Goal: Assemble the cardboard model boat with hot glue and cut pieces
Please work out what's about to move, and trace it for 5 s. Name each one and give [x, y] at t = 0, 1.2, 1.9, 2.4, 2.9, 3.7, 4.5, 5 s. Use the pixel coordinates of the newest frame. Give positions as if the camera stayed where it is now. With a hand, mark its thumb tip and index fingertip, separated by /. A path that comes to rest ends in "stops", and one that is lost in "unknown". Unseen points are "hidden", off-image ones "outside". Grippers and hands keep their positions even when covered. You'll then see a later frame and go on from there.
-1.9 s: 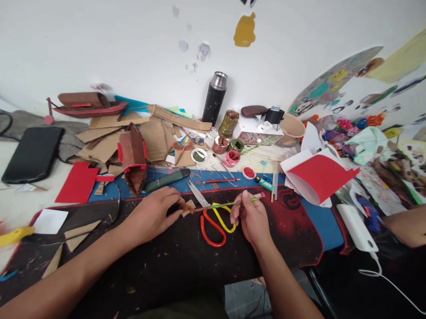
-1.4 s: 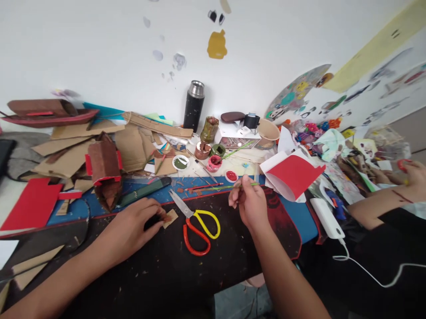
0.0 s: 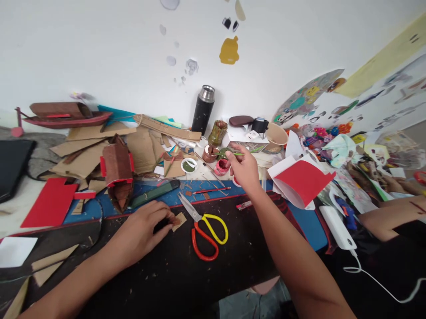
green paintbrush: [230, 154] [234, 167] stops
small brown-painted cardboard piece: [174, 220] [172, 218] [172, 222] [176, 217] [176, 222] [174, 224] [155, 260] outside
left hand: [174, 222]/[175, 224] [171, 217]/[171, 221] [171, 224]/[172, 227] [175, 222]/[174, 225] [175, 226]/[174, 235] [174, 226]/[174, 236] [153, 271]/[159, 261] unknown
right hand: [226, 151]/[228, 146] [206, 193]/[203, 198] [196, 206]/[193, 213] [186, 217]/[184, 215] [181, 220]/[180, 222] [179, 223]/[180, 226] [152, 223]/[153, 226] outside

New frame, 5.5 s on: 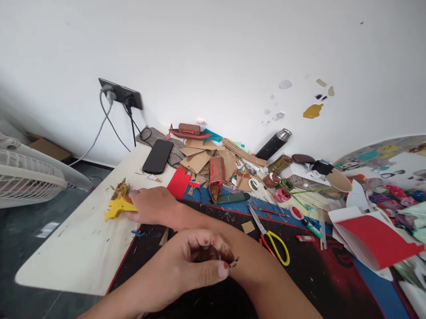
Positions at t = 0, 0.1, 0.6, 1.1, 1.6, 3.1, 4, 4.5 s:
small brown-painted cardboard piece: [234, 263] [240, 275] [233, 229] [228, 202] [231, 199] [240, 217] [226, 185] [227, 188]
yellow hot glue gun: [118, 205] [114, 201] [190, 189] [244, 202] [236, 206] [234, 208] [245, 192] [238, 200]
left hand: [237, 271]/[230, 266] [245, 285]/[238, 279] outside [232, 203]/[221, 205] [238, 201]/[228, 201] [237, 231]/[239, 224] [229, 186]/[225, 187] [232, 189]/[226, 193]
right hand: [116, 217]/[130, 203] [113, 215]/[128, 199] [192, 195]/[190, 204] [248, 206]/[240, 227] [244, 209]/[236, 220] [240, 212]/[236, 226] [251, 195]/[244, 214] [246, 201]/[243, 226]

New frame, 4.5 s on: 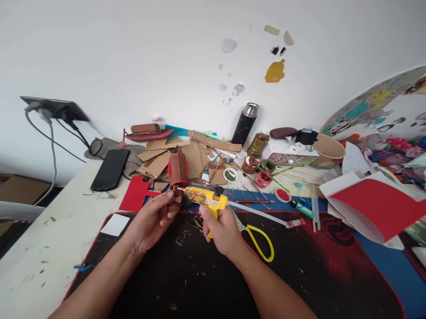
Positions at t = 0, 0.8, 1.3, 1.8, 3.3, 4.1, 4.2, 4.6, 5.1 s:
small brown-painted cardboard piece: [176, 192] [177, 194] [177, 195] [177, 195] [177, 195] [175, 195] [175, 195] [171, 192] [143, 184]
yellow hot glue gun: [207, 199] [205, 201] [206, 202] [206, 202] [207, 202] [205, 203] [206, 203] [210, 198] [180, 240]
left hand: [179, 193]/[180, 197] [178, 195]/[180, 200] [179, 196]/[180, 200] [178, 195]/[179, 200] [180, 196]/[181, 199] [179, 195]/[178, 200] [179, 195]/[178, 199] [173, 192]/[171, 193] [146, 185]/[142, 186]
right hand: [200, 204]/[206, 232] [197, 208]/[204, 234] [198, 209]/[204, 233] [197, 209]/[205, 235] [198, 207]/[206, 235] [197, 210]/[204, 231] [197, 210]/[204, 231] [201, 204]/[205, 227] [184, 250]/[188, 235]

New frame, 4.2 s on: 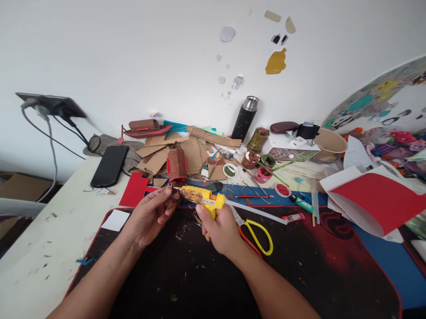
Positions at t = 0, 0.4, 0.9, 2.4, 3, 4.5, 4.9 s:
small brown-painted cardboard piece: [173, 191] [169, 188] [140, 179] [158, 184] [166, 188] [176, 192] [195, 209]
yellow hot glue gun: [204, 198] [209, 193] [180, 234] [180, 249] stops
thin green stick with red tip: hidden hidden hidden hidden [196, 182] [205, 199] [208, 199]
left hand: [177, 190]/[177, 195] [171, 187]/[170, 189] [143, 180]/[140, 182] [161, 186]/[162, 188] [168, 188]/[171, 193] [178, 193]/[177, 195] [197, 208]/[193, 211]
right hand: [196, 205]/[203, 226] [200, 199]/[205, 222] [184, 244]/[188, 229] [212, 163]/[210, 164] [197, 185]/[200, 181] [212, 182]/[208, 189] [212, 180]/[211, 189]

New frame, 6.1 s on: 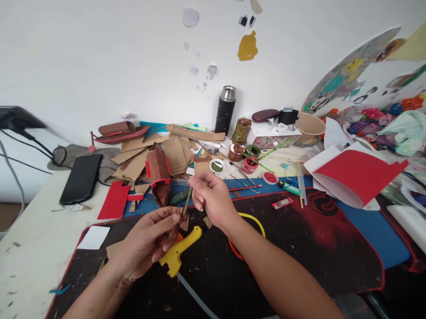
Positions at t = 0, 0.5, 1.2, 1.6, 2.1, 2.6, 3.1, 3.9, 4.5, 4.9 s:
small brown-painted cardboard piece: [184, 219] [185, 220] [184, 220] [183, 218] [181, 216] [180, 214] [179, 212] [182, 210] [182, 213] [178, 204]
left hand: [183, 213]/[180, 219] [185, 213]/[182, 220] [185, 213]/[188, 222] [189, 216]/[186, 219] [186, 213]/[185, 216] [185, 213]/[183, 214] [184, 211]/[182, 213] [182, 209]/[183, 195] [183, 208]/[181, 197] [182, 210]/[176, 194]
right hand: [190, 176]/[195, 186] [189, 177]/[194, 186] [190, 177]/[195, 186] [189, 178]/[195, 187] [190, 178]/[195, 186] [191, 178]/[196, 187] [191, 177]/[197, 187] [195, 174]/[200, 185] [194, 175]/[198, 185] [198, 173]/[198, 181]

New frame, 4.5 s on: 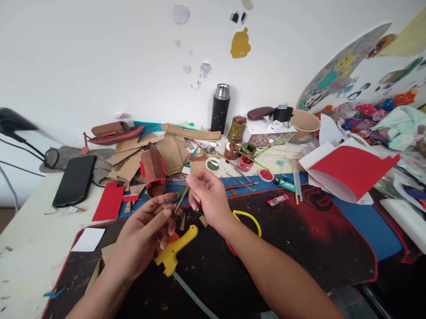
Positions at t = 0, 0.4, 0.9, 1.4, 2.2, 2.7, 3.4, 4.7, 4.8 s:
small brown-painted cardboard piece: [176, 212] [172, 203] [171, 205] [171, 206] [173, 204] [172, 203] [172, 207] stops
thin green stick with red tip: [184, 195] [182, 189] [181, 190] [181, 192] [184, 190] [183, 190] [181, 193] [176, 190] [176, 190]
left hand: [176, 207]/[175, 197] [176, 210]/[170, 193] [174, 211]/[167, 204] [174, 210]/[168, 207] [166, 206]/[162, 200] [160, 204]/[159, 198] [171, 208]/[172, 206] [171, 205]/[169, 205] [170, 204]/[168, 206]
right hand: [187, 174]/[192, 184] [191, 172]/[192, 180] [188, 174]/[191, 183] [187, 175]/[189, 183] [191, 172]/[193, 180] [190, 172]/[192, 181] [186, 176]/[189, 185] [175, 186]/[178, 187] [175, 188]/[178, 188]

